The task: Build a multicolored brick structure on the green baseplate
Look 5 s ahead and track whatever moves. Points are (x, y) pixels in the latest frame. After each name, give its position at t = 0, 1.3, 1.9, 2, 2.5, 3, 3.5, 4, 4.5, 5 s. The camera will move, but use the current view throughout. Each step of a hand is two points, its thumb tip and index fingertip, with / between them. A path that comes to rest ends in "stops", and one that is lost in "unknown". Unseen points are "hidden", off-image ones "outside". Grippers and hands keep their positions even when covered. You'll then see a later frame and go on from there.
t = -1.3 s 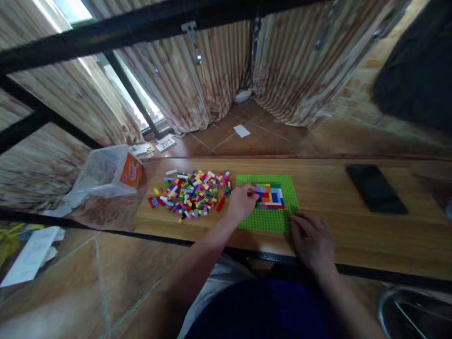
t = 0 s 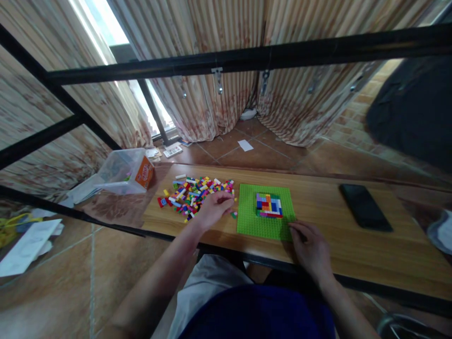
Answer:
narrow white brick: hidden hidden hidden hidden hidden (191, 197) (205, 208) (211, 210) hidden hidden
square purple brick: hidden hidden hidden hidden hidden hidden (203, 214) (217, 218) (216, 213) (214, 208)
left hand: (238, 201)/(238, 203) (131, 226)/(129, 212) (176, 195)/(176, 190) (174, 196)/(176, 190) (170, 197)/(174, 191) (169, 196)/(175, 192) (191, 199)/(194, 194) (214, 210)/(214, 213) (214, 208)/(217, 218) (213, 208)/(215, 220)
right hand: (292, 229)/(289, 225) (235, 215)/(232, 207) (227, 208)/(225, 206) (213, 200)/(210, 199) (189, 195)/(182, 195) (188, 199)/(188, 200) (215, 210)/(210, 212) (224, 210)/(220, 213) (219, 207)/(218, 218) (218, 205)/(217, 219)

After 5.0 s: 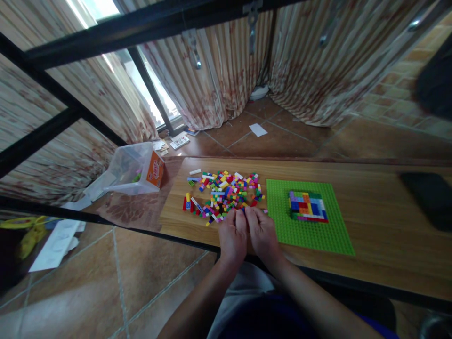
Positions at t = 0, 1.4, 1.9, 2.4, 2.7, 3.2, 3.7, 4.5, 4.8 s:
narrow white brick: hidden hidden (239, 198) (248, 192) stops
small yellow brick: hidden (235, 214) (234, 212) (232, 210) (234, 215) (251, 232) (264, 250) (255, 215) (257, 217)
left hand: (240, 211)/(245, 225) (231, 199)/(235, 211) (232, 199)/(240, 207) (237, 212)/(236, 201) (239, 220)/(234, 195) (253, 230)/(251, 213) (266, 249)/(263, 265) (249, 221)/(245, 213) (247, 224)/(244, 213)
right hand: (248, 208)/(247, 223) (241, 205)/(238, 205) (244, 203)/(242, 201) (249, 195)/(245, 192) (240, 217)/(231, 213) (249, 237)/(245, 232) (262, 256)/(261, 260) (256, 218)/(250, 210) (258, 221)/(253, 214)

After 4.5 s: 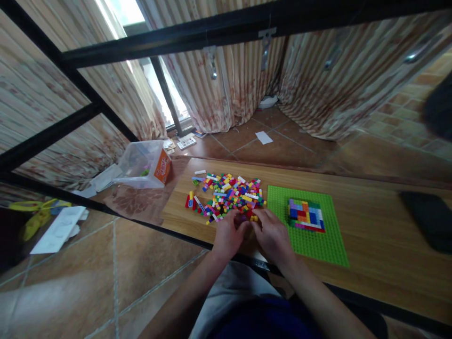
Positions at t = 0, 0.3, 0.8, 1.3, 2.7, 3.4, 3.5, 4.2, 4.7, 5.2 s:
long red brick: hidden hidden hidden hidden (302, 225) (294, 198) (294, 199) (295, 199) stops
left hand: (248, 223)/(245, 215) (245, 226)/(243, 215) (195, 207)/(190, 196) (206, 195)/(202, 185) (220, 187)/(224, 187) (268, 199)/(274, 196) (278, 198)/(283, 193) (291, 195)/(296, 192) stops
right hand: (255, 220)/(250, 213) (257, 224)/(252, 217) (260, 214)/(245, 213) (252, 213)/(249, 213) (312, 234)/(307, 228) (301, 198)/(292, 199) (300, 199)/(292, 200) (302, 199)/(292, 200) (301, 201)/(295, 199) (307, 194)/(299, 198)

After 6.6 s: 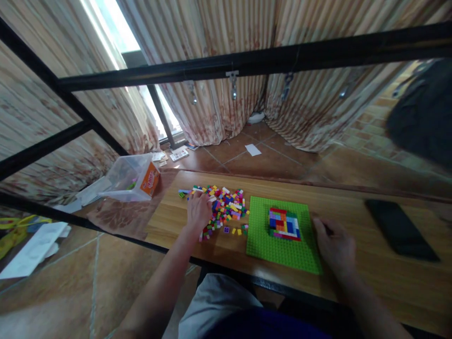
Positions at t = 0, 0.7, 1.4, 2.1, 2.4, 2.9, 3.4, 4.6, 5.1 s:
long white brick: hidden (261, 209) (282, 213) (281, 212) stops
left hand: (209, 201)/(210, 202) (256, 210)/(259, 217) (276, 211)/(277, 215) (275, 210)/(278, 209) (275, 211)/(277, 209) (276, 209)/(278, 209) (240, 216)/(243, 216) (208, 211)/(213, 206) (208, 212)/(210, 209)

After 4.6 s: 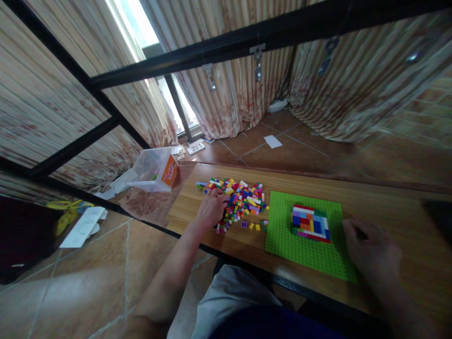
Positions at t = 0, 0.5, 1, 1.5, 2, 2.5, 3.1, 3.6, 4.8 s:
lavender brick piece: hidden (223, 200) (221, 194) (230, 201) (251, 213) hidden hidden hidden hidden
left hand: (225, 204)/(231, 199) (225, 204)/(227, 201) (225, 195)/(220, 196) (236, 206)/(237, 197) (251, 218)/(253, 216) (248, 219)/(252, 226) (243, 211)/(248, 221) (228, 194)/(233, 202) (216, 195)/(220, 204)
right hand: (346, 225)/(344, 226) (347, 223)/(344, 225) (346, 224)/(344, 225) (343, 217)/(340, 215) (257, 214)/(252, 221) (258, 218)/(253, 226) (260, 209)/(252, 216) (233, 191)/(231, 202) (226, 196)/(231, 195)

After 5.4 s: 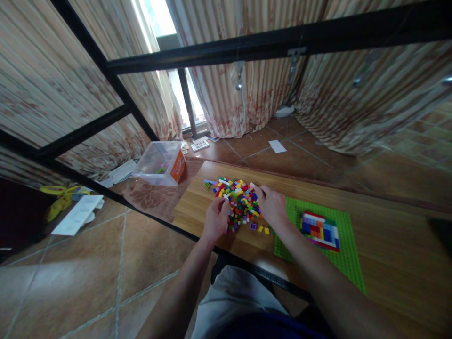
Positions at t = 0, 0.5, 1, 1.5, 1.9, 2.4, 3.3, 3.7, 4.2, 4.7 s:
narrow white brick: hidden hidden (263, 203) (263, 203) (277, 201) (345, 223) (327, 220) stops
small light blue brick: (225, 198) (222, 210) (233, 223) (239, 217) (238, 218) (239, 217) stops
left hand: (229, 201)/(231, 205) (227, 213)/(226, 211) (236, 229)/(236, 222) (242, 221)/(242, 215) (241, 223)/(240, 216) stops
right hand: (256, 187)/(256, 195) (276, 192)/(273, 197) (269, 204)/(264, 205) (263, 203)/(260, 204) (282, 204)/(279, 200) (349, 230)/(344, 226) (325, 225)/(325, 218) (337, 222)/(331, 218) (332, 221)/(326, 218) (329, 221)/(327, 213)

